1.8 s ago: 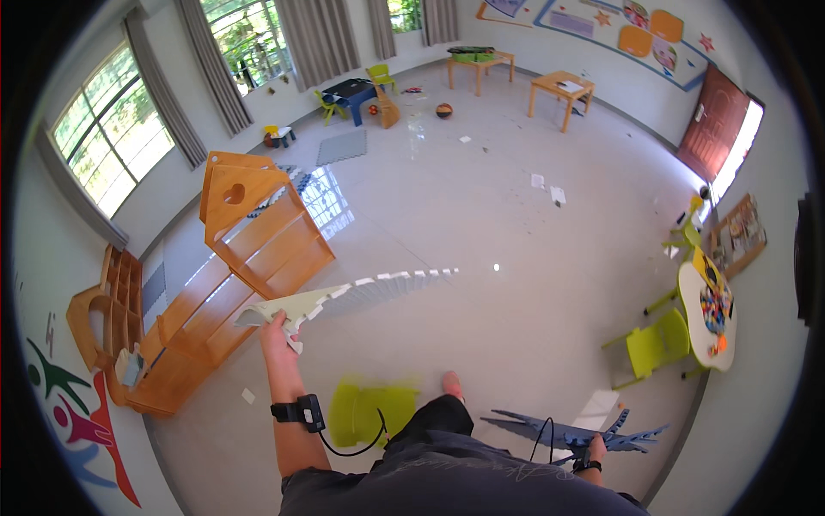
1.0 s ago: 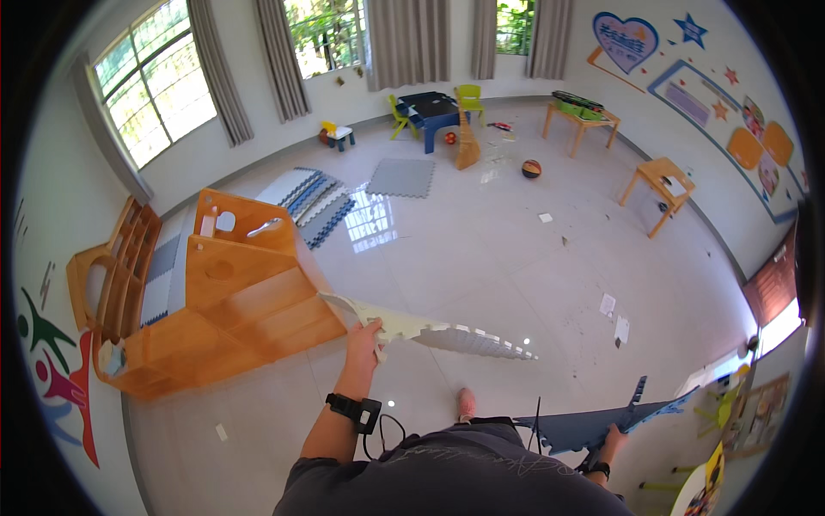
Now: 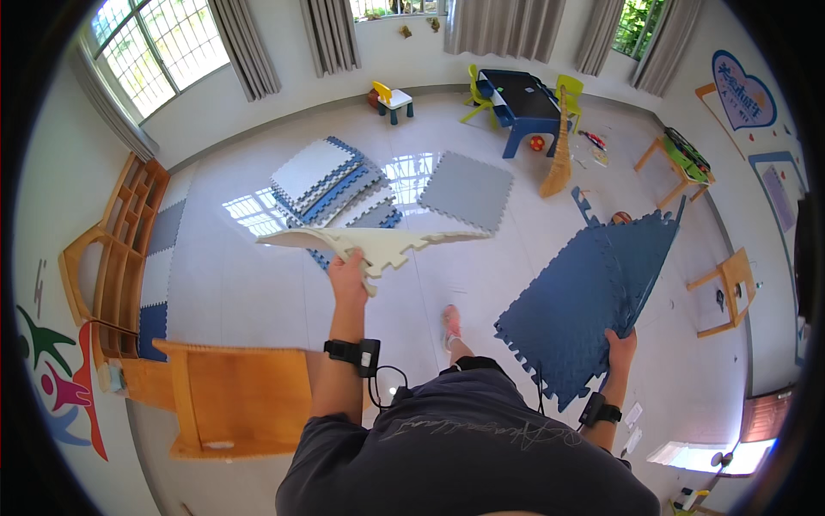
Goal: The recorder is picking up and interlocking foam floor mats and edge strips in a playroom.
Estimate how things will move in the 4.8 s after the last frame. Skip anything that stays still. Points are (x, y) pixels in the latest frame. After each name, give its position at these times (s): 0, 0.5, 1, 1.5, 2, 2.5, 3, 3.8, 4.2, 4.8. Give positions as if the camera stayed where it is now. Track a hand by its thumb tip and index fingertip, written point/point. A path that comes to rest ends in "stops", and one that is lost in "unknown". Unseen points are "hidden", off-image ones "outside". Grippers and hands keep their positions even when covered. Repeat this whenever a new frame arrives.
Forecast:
white foam mat: (371, 243) (283, 163) (299, 155) (273, 214) (273, 214) (273, 214) (273, 214) hidden hidden hidden
blue foam mat: (590, 299) (496, 170) (425, 69) (349, 121) (312, 153) (293, 162) (293, 162) (293, 162) hidden hidden
blue foam edge strip: hidden hidden hidden hidden hidden hidden hidden (130, 286) (117, 285) (136, 322)
blue foam edge strip: hidden hidden outside (365, 34) (301, 66) (322, 117) (275, 147) (122, 268) (101, 264) (132, 296)
left hand: (358, 247)/(358, 243) (270, 172)/(267, 170) (309, 207)/(304, 209) (275, 282)/(278, 287) (280, 337)/(279, 346) (222, 344)/(225, 346) (196, 324)/(201, 327) (114, 287)/(117, 285) (102, 292)/(105, 292) (124, 327)/(129, 331)
right hand: (609, 327)/(623, 317) (493, 135)/(506, 123) (430, 45)/(444, 40) (351, 70)/(354, 68) (292, 94)/(294, 92) (317, 127)/(320, 129) (276, 157)/(283, 160) (126, 253)/(129, 255) (108, 253)/(107, 248) (134, 291)/(133, 294)

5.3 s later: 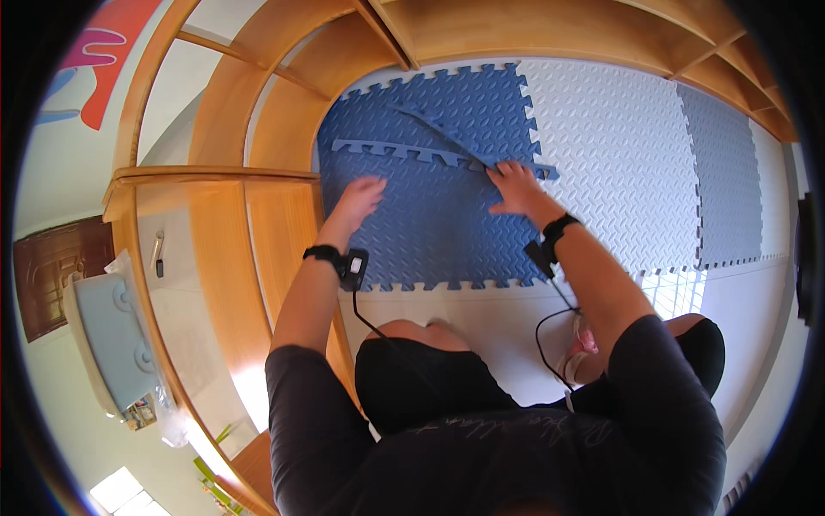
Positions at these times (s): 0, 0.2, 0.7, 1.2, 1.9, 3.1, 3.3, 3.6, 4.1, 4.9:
blue foam edge strip: (441, 156) (441, 156) (441, 156) (441, 156) (441, 156) (441, 156) (441, 156) (441, 156) (450, 119) (468, 89)
blue foam edge strip: (451, 138) (462, 129) (462, 129) (462, 129) (462, 129) (462, 129) (462, 129) (462, 129) (468, 84) (468, 80)
left hand: (386, 177)/(382, 179) (371, 222)/(370, 226) (276, 176)/(283, 161) (390, 464)/(392, 452) (352, 255)/(333, 241) (394, 223)/(377, 201) (398, 225)/(379, 200) unknown
right hand: (496, 207)/(490, 172) (505, 216)/(500, 173) (503, 215)/(495, 166) (498, 212)/(484, 161) (499, 216)/(492, 169) (502, 193)/(499, 174) (506, 196)/(501, 174) (509, 205)/(502, 180) (510, 108)/(506, 82) (470, 90)/(495, 65)

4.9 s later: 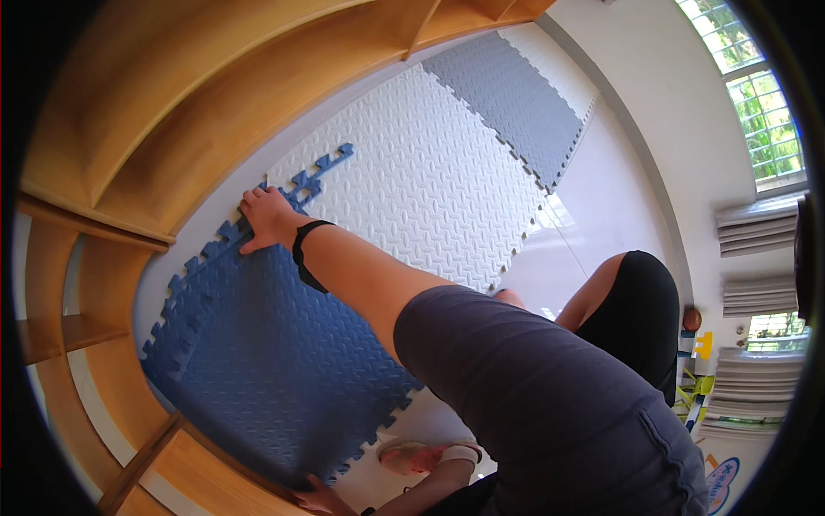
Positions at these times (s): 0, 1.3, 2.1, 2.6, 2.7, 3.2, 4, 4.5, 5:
blue foam edge strip: (239, 252) (209, 311) (233, 340) stops
blue foam edge strip: (232, 239) (229, 275) (207, 258) (184, 313) (200, 326) (239, 243) (198, 247) (179, 283) (185, 289)
left hand: (308, 474)/(291, 488) (202, 354)/(169, 351) stops
right hand: (241, 251)/(245, 203) (267, 261)/(253, 244) (214, 244)/(213, 243) (196, 283)/(180, 301) (213, 300)/(198, 319) (224, 217)/(215, 194) (212, 263)/(192, 274) (195, 298)/(166, 312) (155, 348)/(143, 342)

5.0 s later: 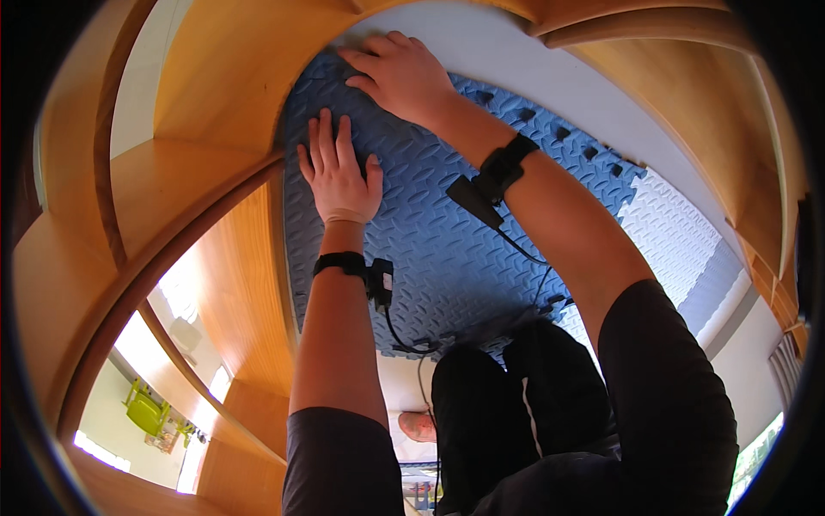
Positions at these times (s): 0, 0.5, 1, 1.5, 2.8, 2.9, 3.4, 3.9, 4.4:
blue foam edge strip: (496, 103) (494, 98) (501, 92) (491, 88) (500, 102) (492, 100) (485, 98) (494, 93) (520, 109)
right hand: (356, 74)/(347, 47) (358, 73)/(346, 55) (350, 110)/(328, 75) (465, 71)/(471, 52) (516, 110)/(497, 81) (505, 110)/(490, 85) (433, 103)/(440, 102) (483, 34)/outside (528, 145)/(544, 106)

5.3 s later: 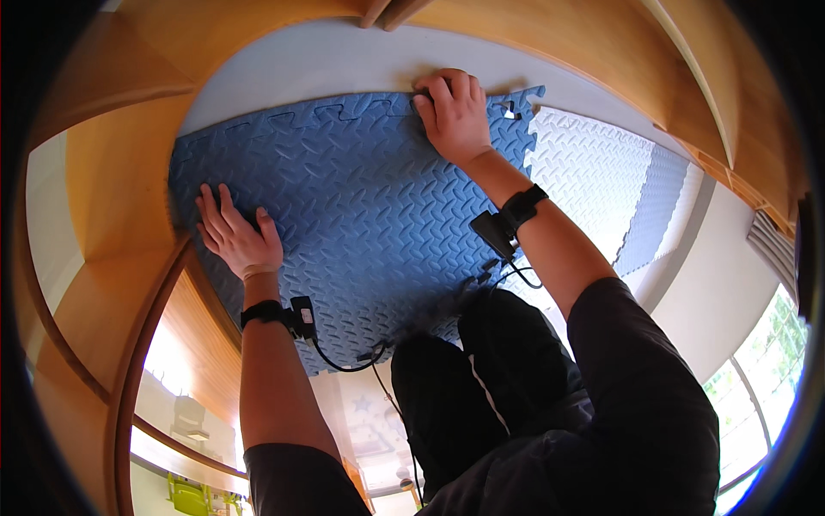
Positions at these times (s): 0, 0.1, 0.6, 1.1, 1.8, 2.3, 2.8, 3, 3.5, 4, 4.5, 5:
right hand: (417, 101)/(421, 82) (434, 113)/(440, 82) (526, 96)/(523, 84) (515, 100)/(517, 91) (526, 147)/(546, 119) (486, 134)/(510, 104) (431, 140)/(446, 97) (430, 138)/(445, 96) (320, 156)/(321, 102) (326, 156)/(310, 117) (405, 164)/(393, 134) unknown

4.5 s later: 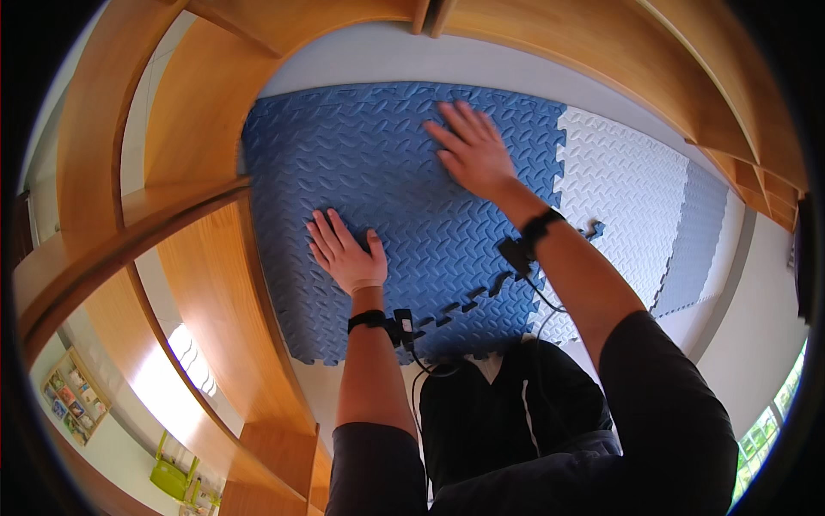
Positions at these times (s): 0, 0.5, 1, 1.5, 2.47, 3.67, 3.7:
left hand: (370, 222)/(331, 203) (371, 211)/(330, 193) (372, 209)/(329, 193) (368, 206)/(325, 190) (380, 324)/(345, 309) (360, 301)/(325, 290) (361, 298)/(328, 285)

